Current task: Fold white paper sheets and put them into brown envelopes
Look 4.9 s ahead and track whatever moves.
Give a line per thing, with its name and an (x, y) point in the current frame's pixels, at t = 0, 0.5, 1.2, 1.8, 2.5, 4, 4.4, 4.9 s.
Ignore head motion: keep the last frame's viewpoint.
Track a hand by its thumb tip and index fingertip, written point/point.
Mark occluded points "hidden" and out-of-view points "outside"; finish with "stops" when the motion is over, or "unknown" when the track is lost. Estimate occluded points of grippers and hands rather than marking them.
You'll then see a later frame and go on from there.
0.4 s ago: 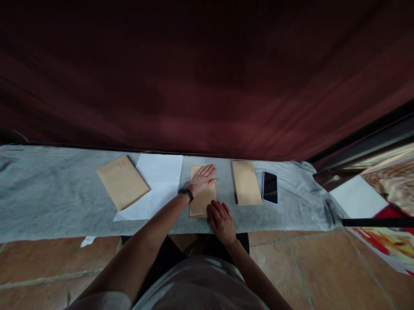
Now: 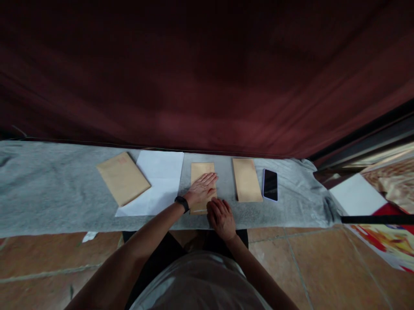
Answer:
left hand: (215, 190)/(218, 180) (209, 219)/(215, 205) (202, 221)/(208, 213) (205, 213)/(209, 208) (213, 190)/(216, 180) (198, 212)/(204, 207) (204, 227)/(206, 211) (205, 226)/(206, 210)
right hand: (212, 214)/(208, 203) (219, 210)/(213, 203) (208, 185)/(207, 174) (211, 222)/(206, 209) (211, 222)/(207, 208) (205, 225)/(201, 213) (204, 227)/(201, 212) (217, 222)/(213, 210)

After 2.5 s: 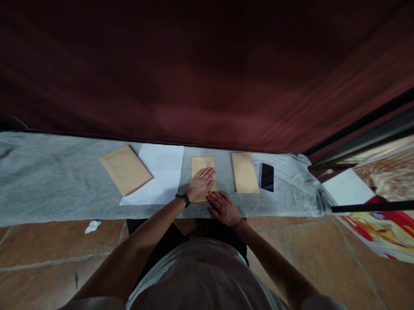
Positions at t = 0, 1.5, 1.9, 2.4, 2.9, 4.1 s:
left hand: (212, 181)/(215, 173) (198, 202)/(204, 197) (204, 215)/(206, 201) (205, 214)/(206, 200) (203, 204)/(206, 201) (199, 201)/(202, 210)
right hand: (210, 210)/(206, 198) (205, 214)/(201, 202) (204, 216)/(201, 201) (216, 211)/(212, 200) (216, 193)/(213, 193) (206, 213)/(204, 199)

